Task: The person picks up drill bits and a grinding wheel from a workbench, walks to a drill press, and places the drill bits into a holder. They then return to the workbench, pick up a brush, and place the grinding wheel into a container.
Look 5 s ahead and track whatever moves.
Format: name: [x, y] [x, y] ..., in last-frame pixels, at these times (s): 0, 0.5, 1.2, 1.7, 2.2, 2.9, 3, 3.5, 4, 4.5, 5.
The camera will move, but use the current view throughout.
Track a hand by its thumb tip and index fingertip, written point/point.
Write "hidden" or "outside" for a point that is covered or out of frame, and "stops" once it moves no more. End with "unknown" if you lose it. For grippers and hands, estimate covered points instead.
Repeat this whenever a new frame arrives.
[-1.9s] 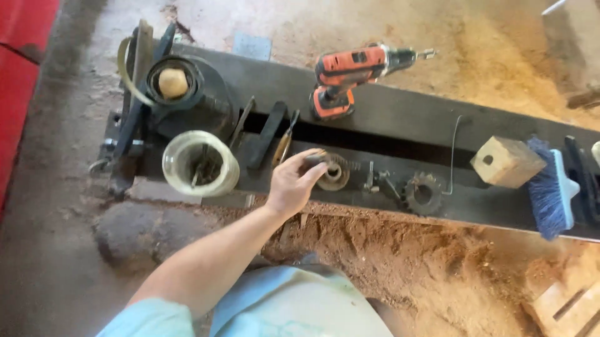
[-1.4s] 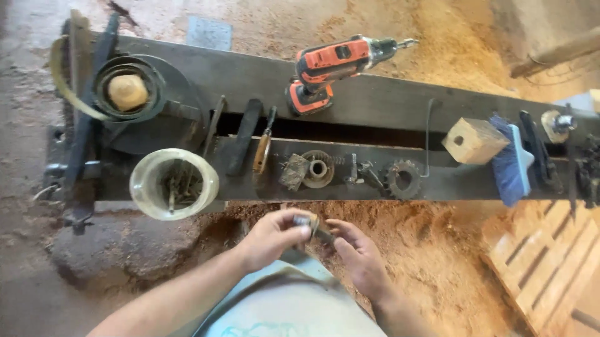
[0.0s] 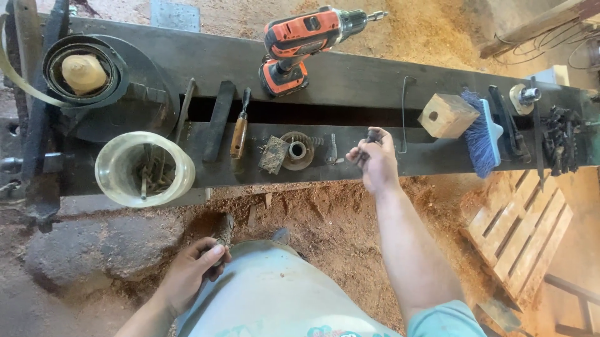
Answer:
large Forstner drill bit: [222, 240] [213, 252] [268, 262] [360, 270] outside outside outside outside outside outside outside
small dark drill bits: [369, 142] [350, 163] [385, 169] [409, 294] outside outside outside outside outside outside hidden
slim silver drill bit: [334, 151] [334, 151] [367, 168] hidden hidden hidden hidden hidden hidden hidden hidden
left hand: [223, 249]/[225, 256] [228, 258]/[222, 261] [284, 269]/[281, 267] [370, 285]/[374, 272] outside outside outside outside outside outside outside
right hand: [362, 145]/[367, 130] [342, 165]/[344, 155] [372, 173]/[375, 165] [394, 293]/[401, 286] outside outside outside outside outside outside outside

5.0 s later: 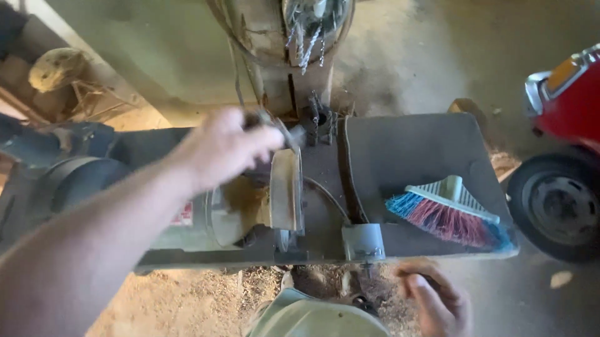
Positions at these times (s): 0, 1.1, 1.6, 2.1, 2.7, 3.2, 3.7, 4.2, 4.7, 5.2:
large Forstner drill bit: [267, 124] [298, 124] [294, 127] [289, 122] [272, 103] [358, 209] [372, 227] [325, 157] [268, 102] [290, 106]
small dark drill bits: hidden hidden hidden hidden hidden [412, 235] [389, 232] [336, 162] [275, 112] [296, 118]
left hand: [283, 141]/[273, 155] [306, 122]/[305, 128] [303, 124]/[305, 131] [300, 121]/[297, 125] [289, 111]/[275, 121] [395, 230]/[374, 222] [406, 250]/[407, 233] [351, 161]/[342, 148] [276, 105]/[272, 112] [300, 109]/[295, 115]
right hand: [413, 278]/[399, 275] [426, 288]/[423, 289] [417, 279]/[415, 279] [413, 276]/[412, 275] [407, 264]/[405, 255] [393, 249]/[427, 199] [386, 240]/[403, 200] [395, 251]/[427, 207] [392, 273]/[408, 251] [397, 312]/[409, 293]

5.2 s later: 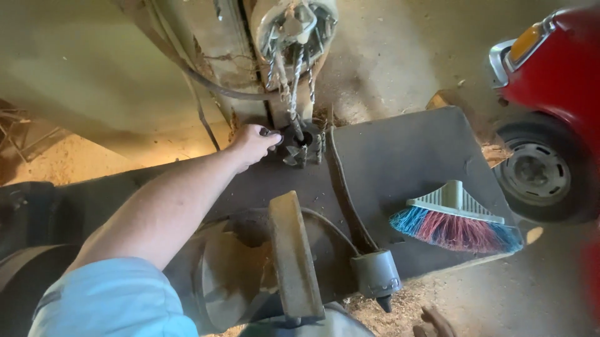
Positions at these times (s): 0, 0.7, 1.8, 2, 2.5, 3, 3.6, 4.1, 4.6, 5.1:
large Forstner drill bit: [268, 135] [271, 136] [252, 130] [249, 153] [305, 174] outside outside [416, 171] [313, 120] [309, 128]
left hand: [280, 137]/[275, 144] [279, 139]/[276, 140] [263, 135]/[263, 138] [263, 137]/[267, 142] [325, 190]/[324, 171] outside outside outside outside outside
right hand: [416, 330]/[425, 307] [406, 329]/[412, 306] [399, 326]/[403, 304] [401, 326]/[404, 303] [406, 320]/[408, 303] outside outside [412, 188]/[401, 157] [313, 129]/[311, 117] [308, 140]/[308, 125]

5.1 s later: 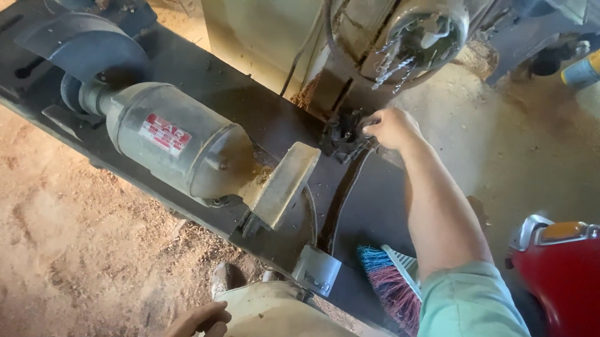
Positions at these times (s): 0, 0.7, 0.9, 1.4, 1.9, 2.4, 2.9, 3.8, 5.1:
large Forstner drill bit: [369, 123] [366, 111] [361, 121] [358, 121] [363, 124] [361, 127] [363, 127] [365, 127] [397, 164]
right hand: [363, 129]/[370, 121] [363, 121]/[363, 113] [356, 127]/[357, 121] [353, 130]/[355, 123] [360, 132]/[360, 123] [363, 136]/[357, 126] [363, 137]/[360, 127] [361, 134]/[366, 126] [390, 161]/[393, 150]

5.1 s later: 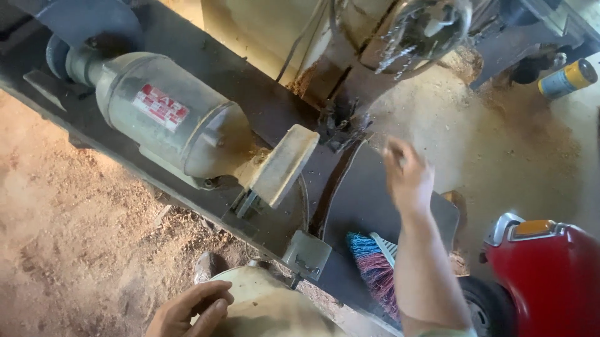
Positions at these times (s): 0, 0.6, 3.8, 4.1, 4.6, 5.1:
large Forstner drill bit: [392, 153] [312, 312] hidden hidden hidden hidden
left hand: [224, 304]/[231, 286] outside/[244, 321] outside outside outside outside
right hand: [386, 149]/[388, 139] [301, 327]/[292, 303] unknown

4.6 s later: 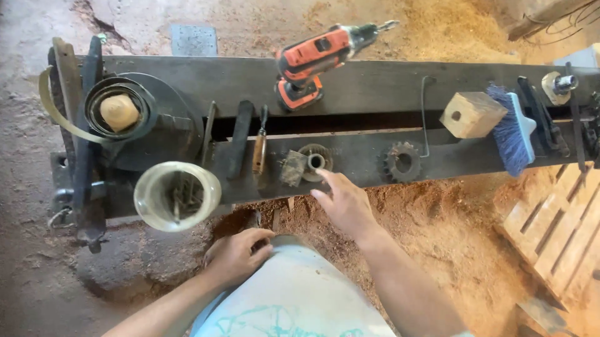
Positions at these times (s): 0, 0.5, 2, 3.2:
small wire brush block: [293, 168] [286, 171] [271, 227] [270, 230]
round grinding wheel with hub: [316, 162] [316, 162] [316, 162] [296, 220]
left hand: [273, 249]/[275, 236] [239, 236]/[245, 225] [268, 204]/[272, 199] [278, 222]/[291, 201]
right hand: [313, 193]/[318, 172] [282, 184]/[276, 150] [266, 230]/[268, 215] [293, 226]/[305, 210]

